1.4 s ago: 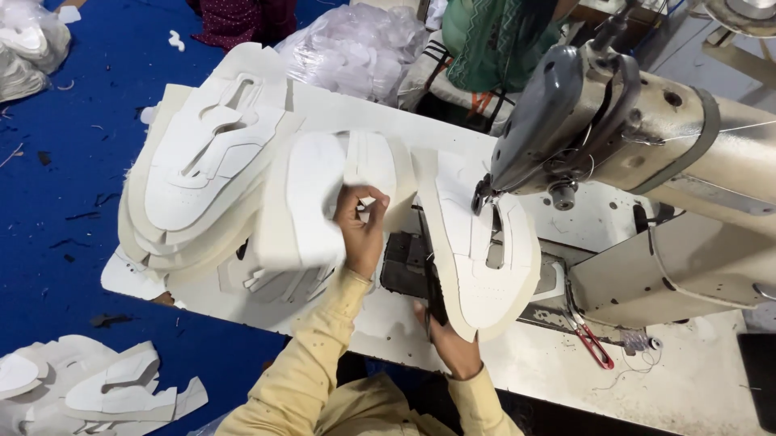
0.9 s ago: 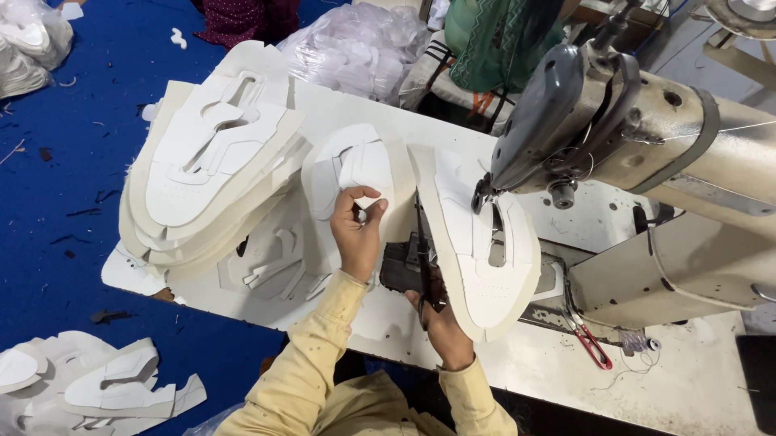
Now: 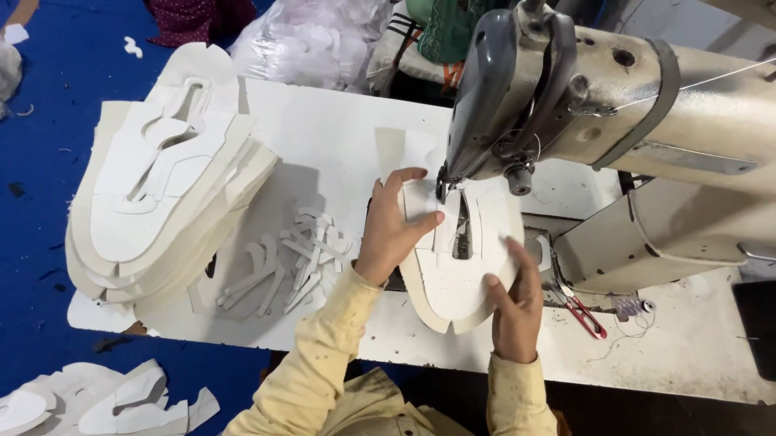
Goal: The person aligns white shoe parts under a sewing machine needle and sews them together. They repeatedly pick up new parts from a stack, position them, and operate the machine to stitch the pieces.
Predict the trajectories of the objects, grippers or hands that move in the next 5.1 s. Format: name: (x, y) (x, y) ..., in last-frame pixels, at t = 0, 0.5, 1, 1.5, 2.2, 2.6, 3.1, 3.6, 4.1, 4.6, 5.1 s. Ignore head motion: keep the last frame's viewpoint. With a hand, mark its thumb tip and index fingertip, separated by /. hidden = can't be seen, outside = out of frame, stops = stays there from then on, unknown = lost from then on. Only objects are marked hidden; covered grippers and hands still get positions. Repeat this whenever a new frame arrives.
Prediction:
white shoe upper with beige border: (461, 236) (459, 229) (464, 222) (462, 224) (456, 204) (411, 206) (409, 206) (410, 223) (436, 229) (434, 215) (429, 204)
black scissors: (405, 298) (421, 306) stops
left hand: (442, 217)/(418, 171) (435, 214)/(419, 183) (438, 211)/(421, 175) (433, 225)/(424, 191) (429, 207)/(415, 175) (431, 242)/(417, 209) (411, 262)/(417, 243) (398, 234)/(398, 203) (439, 265)/(429, 234) (438, 234)/(434, 205) (441, 209)/(431, 184)
right hand: (492, 275)/(510, 241) (488, 262)/(507, 226) (484, 270)/(500, 235) (479, 279)/(490, 247) (716, 266)/(749, 248) (712, 275)/(746, 263) (699, 281)/(741, 261) (679, 283)/(761, 255) (472, 278)/(469, 265) (471, 250)/(468, 239) (467, 233)/(464, 224)

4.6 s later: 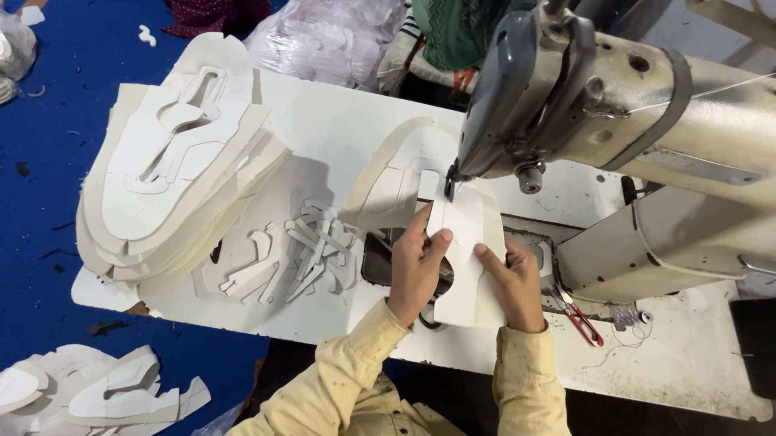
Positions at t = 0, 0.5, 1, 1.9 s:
white shoe upper with beige border: (443, 212) (438, 200) (458, 204) (461, 195)
left hand: (448, 229)/(444, 202) (452, 205)/(442, 181) (440, 229)/(429, 196) (442, 179)/(445, 164)
right hand: (478, 248)/(474, 237) (474, 231)/(471, 222) (457, 230)/(473, 222) (473, 212)/(496, 190)

